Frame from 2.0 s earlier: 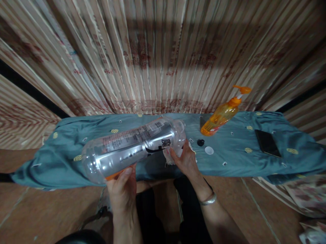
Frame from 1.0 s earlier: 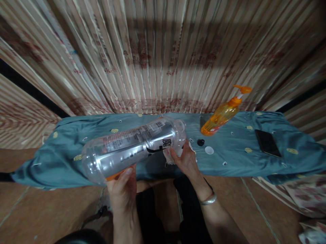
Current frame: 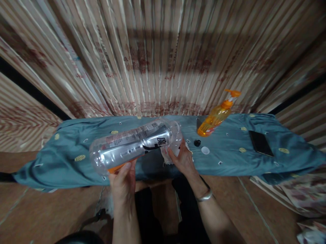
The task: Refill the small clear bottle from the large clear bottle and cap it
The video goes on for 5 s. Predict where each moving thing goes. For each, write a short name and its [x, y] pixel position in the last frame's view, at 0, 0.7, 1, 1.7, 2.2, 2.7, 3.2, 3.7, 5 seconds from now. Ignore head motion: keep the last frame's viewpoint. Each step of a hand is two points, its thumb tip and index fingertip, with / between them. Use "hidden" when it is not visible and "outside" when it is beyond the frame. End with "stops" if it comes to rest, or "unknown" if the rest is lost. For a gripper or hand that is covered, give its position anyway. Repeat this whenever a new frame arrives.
right hand: [169, 148]/[179, 134] [188, 129]/[187, 117] [188, 115]/[177, 112] [182, 121]/[173, 116] [183, 121]/[173, 118] [179, 125]/[170, 128] unknown

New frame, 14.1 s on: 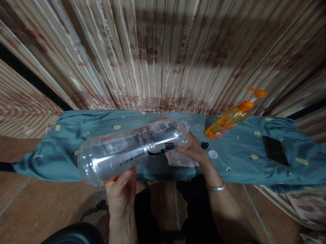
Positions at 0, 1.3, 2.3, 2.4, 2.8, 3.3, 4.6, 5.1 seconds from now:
large clear bottle with silver label: [132, 149] [131, 149] [134, 148] [135, 147] [138, 146] [139, 143] [139, 148] [137, 150]
left hand: [132, 165]/[120, 150] [133, 166]/[119, 151] [132, 166]/[118, 154] [131, 166]/[116, 154] [131, 166]/[106, 144] [129, 162]/[105, 137] [125, 169]/[112, 151] [124, 171]/[111, 150]

